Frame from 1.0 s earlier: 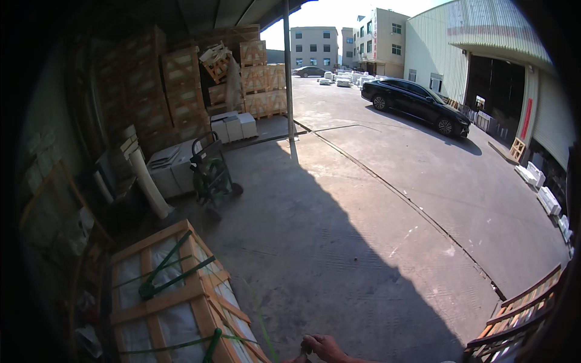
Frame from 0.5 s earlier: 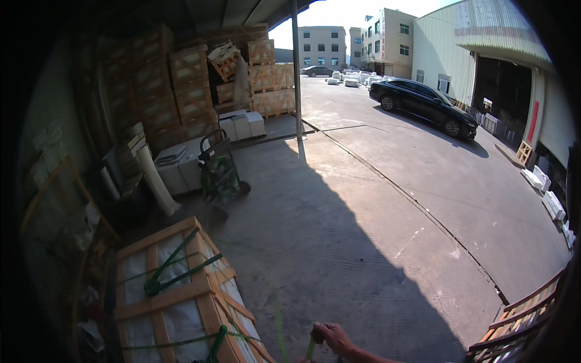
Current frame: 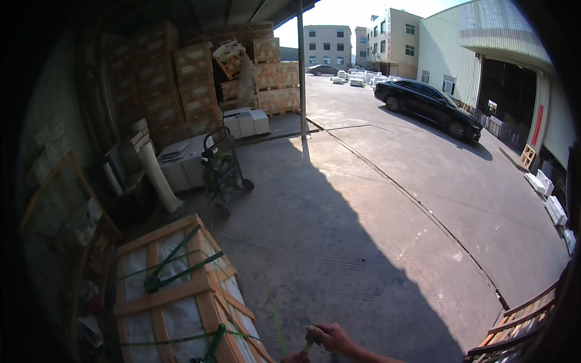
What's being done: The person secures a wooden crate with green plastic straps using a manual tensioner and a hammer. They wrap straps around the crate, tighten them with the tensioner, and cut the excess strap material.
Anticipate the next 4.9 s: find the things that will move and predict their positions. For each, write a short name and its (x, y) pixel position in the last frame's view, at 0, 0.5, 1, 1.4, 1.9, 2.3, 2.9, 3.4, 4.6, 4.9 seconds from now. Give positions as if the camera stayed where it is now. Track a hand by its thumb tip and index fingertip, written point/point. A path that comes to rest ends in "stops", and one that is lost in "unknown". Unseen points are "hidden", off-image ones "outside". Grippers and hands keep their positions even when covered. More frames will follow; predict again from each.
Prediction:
long green plastic strap: (307, 348) (274, 315) (299, 273) (251, 342) outside (248, 325) (286, 351) outside outside outside
left hand: (306, 353)/(308, 360) (294, 330)/(301, 336) outside outside outside outside unknown
right hand: (309, 329)/(308, 336) (302, 337)/(297, 338) (295, 249)/(293, 245) (258, 326)/(268, 323) (292, 361)/(295, 358) outside outside outside (280, 353)/(275, 346) (321, 352)/(320, 346)

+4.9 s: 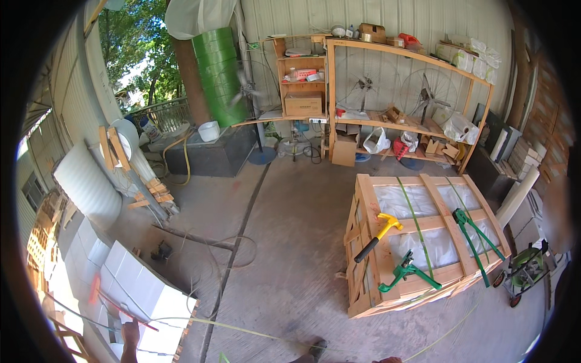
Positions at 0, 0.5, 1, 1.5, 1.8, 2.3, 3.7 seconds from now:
long green plastic strap: (245, 331) (174, 308) (357, 331) (378, 335) (374, 332) outside (482, 333)
left hand: (136, 316)/(137, 327) (168, 294)/(167, 301) (293, 338)/(290, 331) (195, 220)/(192, 224) (242, 247)/(239, 249) (294, 274)/(287, 274) (240, 276)/(235, 274)
right hand: outside (228, 337)/(245, 345) (305, 330)/(314, 331) (419, 342)/(421, 347) (401, 353)/(397, 361) outside unknown

